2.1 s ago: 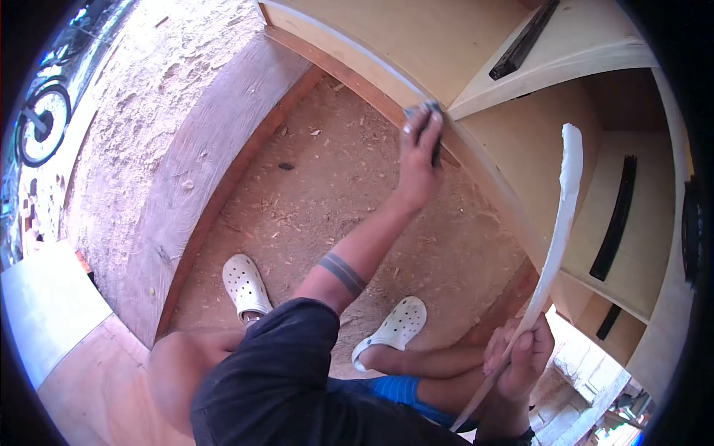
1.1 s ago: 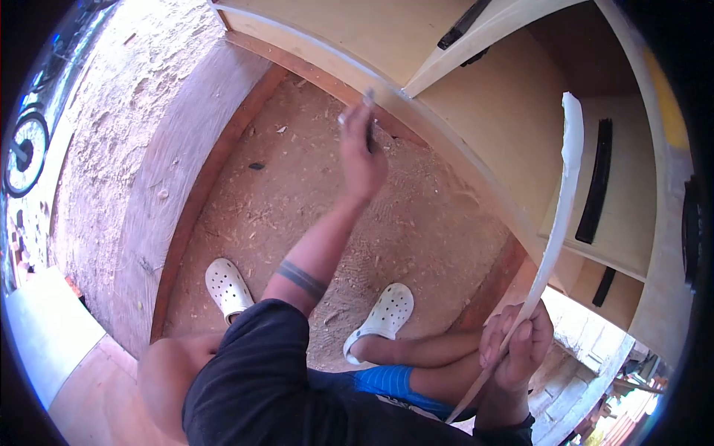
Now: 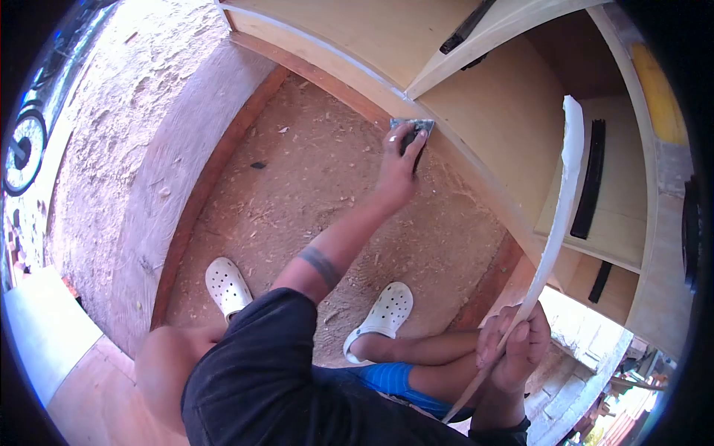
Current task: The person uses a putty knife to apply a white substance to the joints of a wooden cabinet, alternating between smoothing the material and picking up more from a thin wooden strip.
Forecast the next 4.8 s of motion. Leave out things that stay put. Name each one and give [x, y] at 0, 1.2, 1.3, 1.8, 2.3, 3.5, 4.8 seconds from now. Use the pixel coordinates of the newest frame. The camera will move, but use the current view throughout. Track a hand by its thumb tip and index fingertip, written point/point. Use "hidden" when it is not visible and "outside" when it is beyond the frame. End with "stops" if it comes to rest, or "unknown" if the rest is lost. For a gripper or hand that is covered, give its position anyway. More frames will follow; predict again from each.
metal putty knife: [414, 136] [338, 107] [330, 104] [350, 96] [390, 109] [367, 112] [427, 171]
thin wooden strip: [547, 265] [493, 255] [501, 257] [516, 261] [521, 255] [536, 248] [466, 234]
left hand: [407, 159]/[422, 130] [321, 139]/[341, 81] [324, 128]/[329, 85] [348, 113]/[352, 82] [376, 140]/[391, 103] [360, 123]/[368, 92] [427, 210]/[456, 205]
right hand: [530, 325]/[503, 318] [494, 281]/[476, 293] [501, 283]/[482, 296] [514, 300]/[493, 308] [520, 302]/[497, 305] [528, 302]/[503, 302] [475, 276]/[452, 289]

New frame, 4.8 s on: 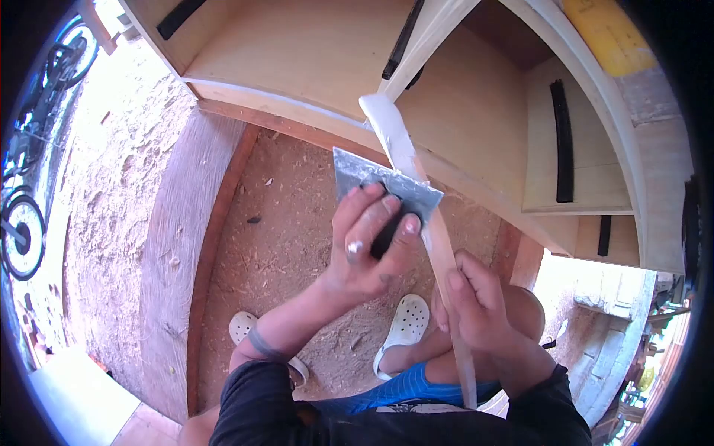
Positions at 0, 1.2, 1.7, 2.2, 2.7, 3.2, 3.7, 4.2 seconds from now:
metal putty knife: [388, 197] [368, 162] [376, 154] [391, 143] [399, 158] [353, 150] [361, 150] [365, 150]
thin wooden strip: [437, 240] [477, 228] [485, 229] [483, 231] [478, 226] stops
left hand: [399, 228]/[416, 220] [372, 178]/[356, 145] [385, 170]/[363, 140] [408, 149]/[371, 127] [407, 183]/[397, 146] [356, 170]/[351, 135] [364, 167]/[355, 136] [369, 166]/[358, 136]
right hand: [453, 273]/[439, 289] [480, 253]/[475, 266] [488, 258]/[482, 269] [486, 265]/[480, 273] unknown

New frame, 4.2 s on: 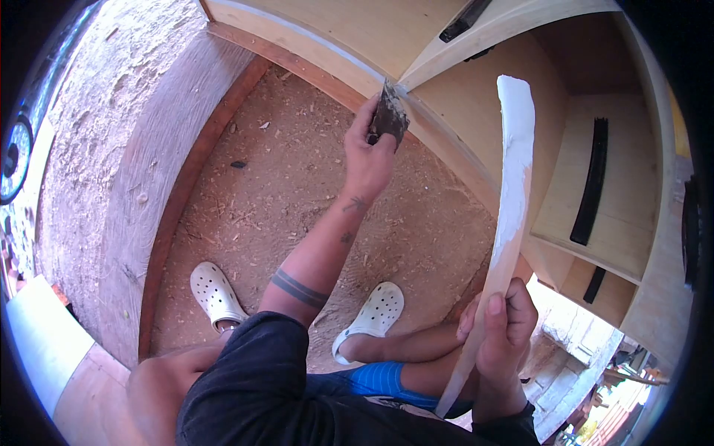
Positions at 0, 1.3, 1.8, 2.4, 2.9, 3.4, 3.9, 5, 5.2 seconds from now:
metal putty knife: [389, 116] [418, 150] [373, 109] [389, 160] [375, 195] [433, 240] [438, 229] [460, 191] [458, 180]
thin wooden strip: [507, 248] [509, 259] [507, 273] [503, 284] [446, 282] [463, 284] [479, 305] [483, 315] [481, 317]
left hand: [390, 135]/[386, 97] [410, 164]/[426, 124] [369, 127]/[375, 101] [383, 163]/[398, 144] [366, 181]/[365, 156] [417, 291]/[448, 302] [411, 270]/[437, 268] [323, 207]/[542, 143] [329, 199]/[529, 139]
right hand: [498, 294]/[486, 304] [500, 300]/[484, 307] [499, 309]/[483, 315] [498, 310]/[480, 316] [458, 298]/[432, 311] [470, 289]/[442, 303] [497, 304]/[461, 311] [481, 336]/[462, 335] [477, 339]/[458, 340]

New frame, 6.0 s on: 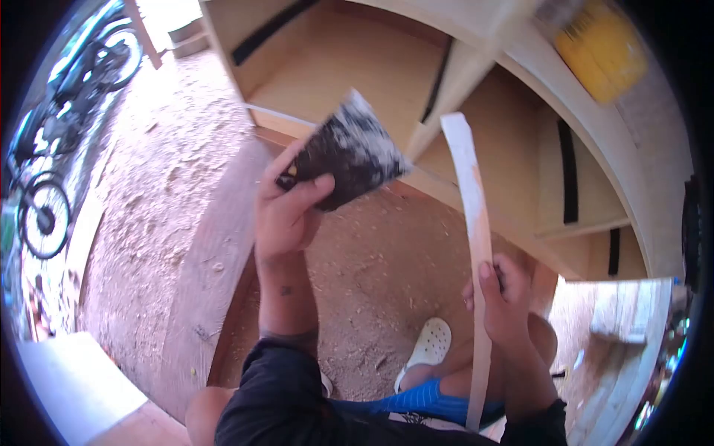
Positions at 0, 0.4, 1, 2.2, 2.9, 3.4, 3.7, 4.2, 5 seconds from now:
metal putty knife: [346, 154] [200, 55] [181, 25] [212, 7] [248, 8] [223, 13] [239, 11] [218, 7] [275, 2]
thin wooden strip: [482, 262] [448, 240] [453, 232] [461, 237] [461, 250] [468, 245] [471, 244] [477, 237] [439, 214]
left hand: [330, 188]/[338, 139] [198, 55]/[192, 39] [181, 38]/[181, 11] [214, 27]/outside [243, 28]/outside [222, 32]/[213, 1] [235, 31]/outside [221, 20]/outside [280, 6]/[276, 1]
right hand: [484, 263]/[474, 274] [451, 235]/[441, 249] [455, 242]/[450, 258] [462, 271]/[453, 282] [464, 279]/[454, 289] [469, 279]/[460, 289] [473, 279]/[462, 291] [479, 275]/[465, 288] [441, 215]/[436, 227]

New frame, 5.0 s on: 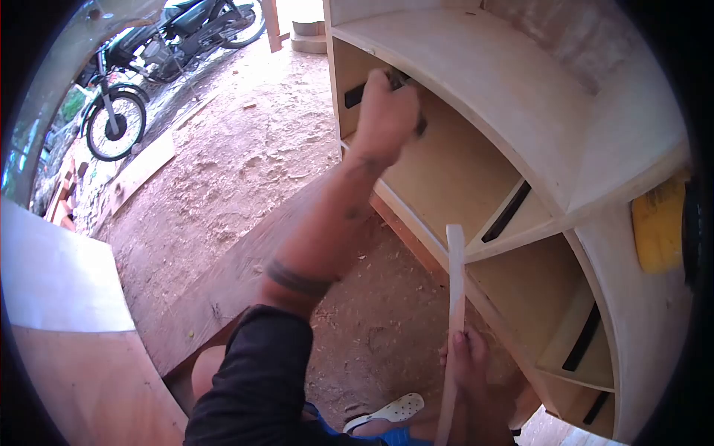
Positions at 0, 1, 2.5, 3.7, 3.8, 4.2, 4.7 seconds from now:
metal putty knife: [402, 85] [342, 79] [413, 145] [476, 101] [506, 122] [430, 116] [416, 106]
thin wooden strip: [456, 329] [449, 317] [464, 324] [466, 330] [464, 328] [472, 331] [478, 331]
left hand: [405, 93]/[402, 81] [342, 93]/[346, 58] [405, 158]/[423, 113] [470, 134]/[505, 107] [484, 154]/[528, 128] [422, 137]/[437, 94] [414, 134]/[424, 87]
right hand: [457, 331]/[448, 338] [452, 319]/[443, 330] [467, 323]/[459, 334] [468, 322]/[457, 329] [467, 321]/[457, 329] [474, 325]/[465, 334] [482, 325]/[472, 334]

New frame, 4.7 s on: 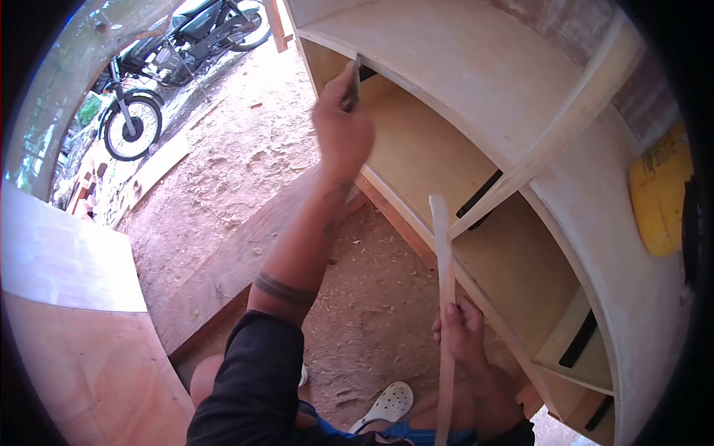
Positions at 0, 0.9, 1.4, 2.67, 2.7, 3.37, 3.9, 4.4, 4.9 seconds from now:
metal putty knife: [353, 86] [360, 107] [404, 120] [377, 205] [370, 210] [391, 231] [473, 212] [415, 231] [382, 248]
thin wooden strip: [447, 309] [440, 315] [445, 318] [437, 318] [436, 319] [422, 317] [424, 342] [443, 312] [425, 306]
left hand: [355, 112]/[358, 68] [363, 133]/[362, 89] [397, 148]/[407, 96] [356, 228]/[401, 197] [348, 226]/[395, 197] [366, 233]/[398, 225] [448, 239]/[481, 185] [388, 271]/[420, 240] [361, 272]/[386, 250]
right hand: [450, 302]/[441, 312] [440, 307]/[434, 317] [447, 309]/[438, 319] [434, 302]/[426, 307] [433, 302]/[425, 308] [418, 304]/[413, 314] [424, 303]/[419, 312] [444, 295]/[434, 306] [425, 286]/[419, 298]

